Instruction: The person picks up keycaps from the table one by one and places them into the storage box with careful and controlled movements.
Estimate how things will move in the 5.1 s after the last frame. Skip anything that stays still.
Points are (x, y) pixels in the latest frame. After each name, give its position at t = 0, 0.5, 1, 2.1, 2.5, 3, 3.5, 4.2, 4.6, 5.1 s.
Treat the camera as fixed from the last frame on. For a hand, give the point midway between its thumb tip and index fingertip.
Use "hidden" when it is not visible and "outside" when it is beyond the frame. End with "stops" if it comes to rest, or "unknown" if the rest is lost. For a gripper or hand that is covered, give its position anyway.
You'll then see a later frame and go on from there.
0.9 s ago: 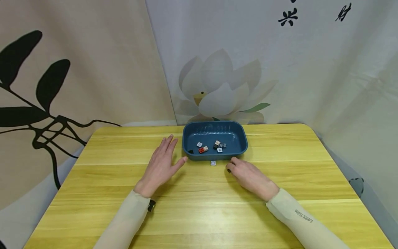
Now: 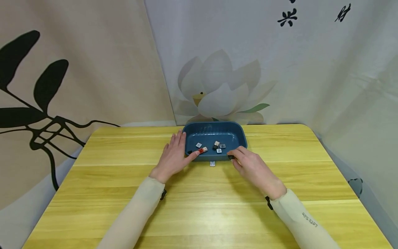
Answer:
black keycap: (231, 157) (233, 145) (229, 142) (226, 149) stops
right hand: (226, 159) (227, 146) (223, 143) (222, 143) (220, 139) (212, 157) (207, 171) (208, 175) (208, 176) (213, 176)

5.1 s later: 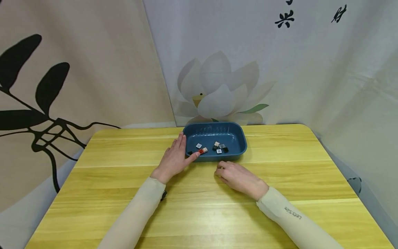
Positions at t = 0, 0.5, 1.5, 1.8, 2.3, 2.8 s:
white keycap: hidden hidden (215, 165) (217, 152) (212, 145) (210, 148)
right hand: (214, 176) (215, 178) (210, 166) (211, 154) (206, 145) (205, 147)

